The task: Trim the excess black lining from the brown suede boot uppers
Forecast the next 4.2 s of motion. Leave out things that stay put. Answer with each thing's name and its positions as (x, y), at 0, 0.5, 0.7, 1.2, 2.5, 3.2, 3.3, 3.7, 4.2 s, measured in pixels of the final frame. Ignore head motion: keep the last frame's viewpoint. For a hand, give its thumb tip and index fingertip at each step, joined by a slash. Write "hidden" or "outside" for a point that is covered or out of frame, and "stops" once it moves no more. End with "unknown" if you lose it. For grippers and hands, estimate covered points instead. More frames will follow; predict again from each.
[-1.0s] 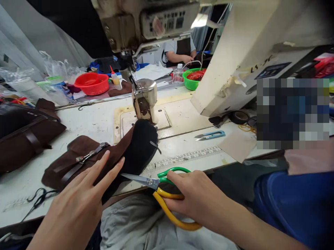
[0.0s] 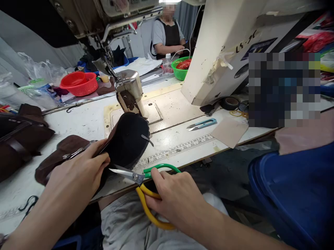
scissors with green and yellow handles: (141, 180) (146, 173) (131, 171) (126, 168) (125, 162) (125, 164) (124, 164) (125, 176) (121, 177)
left hand: (104, 159)/(107, 163) (100, 159)/(105, 162) (101, 160)/(104, 163) (92, 158)/(97, 157) (88, 187)/(84, 198) (91, 179)/(91, 180) (89, 179)/(91, 174) (92, 183)/(89, 196) (87, 180)/(95, 175)
right hand: (150, 190)/(156, 185) (155, 186)/(166, 184) (137, 181)/(150, 176) (132, 180)/(145, 172) (135, 166)/(140, 158) (137, 163)/(138, 154) (137, 161)/(138, 155) (145, 169)/(143, 174) (131, 181)/(136, 180)

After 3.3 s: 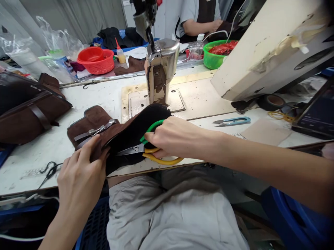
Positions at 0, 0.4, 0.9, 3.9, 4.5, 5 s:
scissors with green and yellow handles: (142, 149) (144, 160) (138, 161) (235, 130) (203, 154) (205, 153)
brown suede boot upper with buckle strap: (116, 135) (118, 136) (120, 133) hidden hidden (96, 126)
left hand: (106, 156)/(107, 152) (109, 161)/(105, 172) (105, 157)/(112, 154) unknown
right hand: (156, 148)/(158, 142) (166, 157)/(163, 162) (149, 167)/(154, 167) (241, 148)/(249, 141) (213, 163)/(225, 158) (216, 156)/(228, 156)

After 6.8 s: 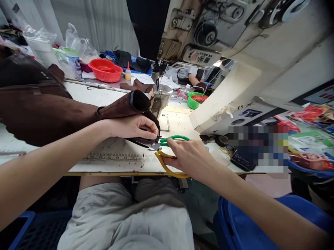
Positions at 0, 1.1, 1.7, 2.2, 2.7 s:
scissors with green and yellow handles: (158, 147) (150, 131) (155, 122) (163, 177) (154, 192)
brown suede boot upper with buckle strap: (76, 117) (65, 117) (105, 129) (133, 137) (114, 138)
left hand: (160, 140)/(154, 140) (117, 121)/(122, 128) unknown
right hand: (163, 157)/(172, 149) (157, 139)/(165, 138) (147, 138)/(165, 137) (167, 190)/(172, 191) (161, 209)/(162, 195)

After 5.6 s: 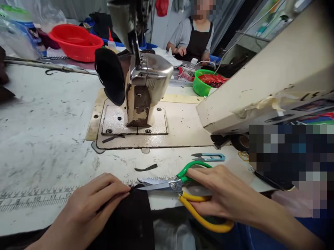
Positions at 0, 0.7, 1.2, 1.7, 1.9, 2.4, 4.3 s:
scissors with green and yellow handles: (179, 185) (175, 180) (164, 180) (158, 181) (161, 182) (141, 182) hidden
brown suede boot upper with buckle strap: (130, 222) (123, 224) (119, 227) (106, 247) outside outside hidden
thin black lining strip: hidden hidden hidden (141, 177) (143, 171) (135, 163) (46, 135)
left hand: (125, 192)/(131, 191) (120, 187)/(125, 190) (119, 184)/(122, 192) (120, 182)/(119, 190) (119, 181)/(118, 186) (111, 174)/(112, 178) unknown
right hand: (186, 196)/(200, 193) (186, 181)/(195, 177) (176, 189)/(187, 176) (169, 190)/(183, 176) (170, 193)/(182, 184) (158, 188)/(165, 180) unknown

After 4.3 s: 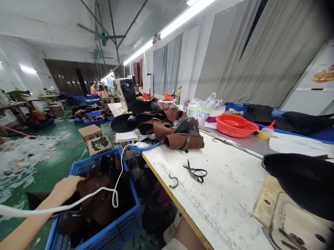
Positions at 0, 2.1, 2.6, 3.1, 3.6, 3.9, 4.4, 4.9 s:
brown suede boot upper with buckle strap: (184, 138) outside outside outside outside outside outside outside

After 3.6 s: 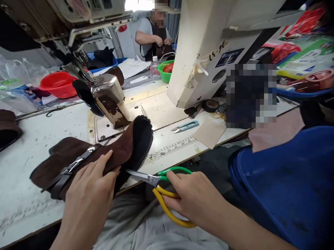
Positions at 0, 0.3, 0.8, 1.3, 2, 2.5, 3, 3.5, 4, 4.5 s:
scissors with green and yellow handles: (157, 181) (152, 176) (137, 171) (133, 174) (124, 173) (122, 172) (139, 164) (134, 163) (138, 184) (141, 185)
brown suede boot upper with buckle strap: (97, 161) (97, 157) (100, 156) (102, 157) (107, 151) (95, 160) (97, 160) stops
left hand: (119, 172)/(121, 170) (114, 172)/(116, 172) (96, 164)/(103, 161) (100, 168)/(105, 165) (93, 163)/(96, 161) (93, 198)/(95, 196) (93, 185)/(86, 204) (90, 180)/(90, 191) (93, 183)/(90, 194) (94, 188)/(92, 196)
right hand: (165, 192)/(174, 189) (159, 186)/(168, 179) (147, 181)/(157, 174) (144, 183)/(151, 176) (129, 185)/(137, 176) (124, 183)/(133, 169) (150, 167)/(152, 156) (144, 165)/(142, 153) (148, 191)/(157, 183) (149, 196)/(160, 190)

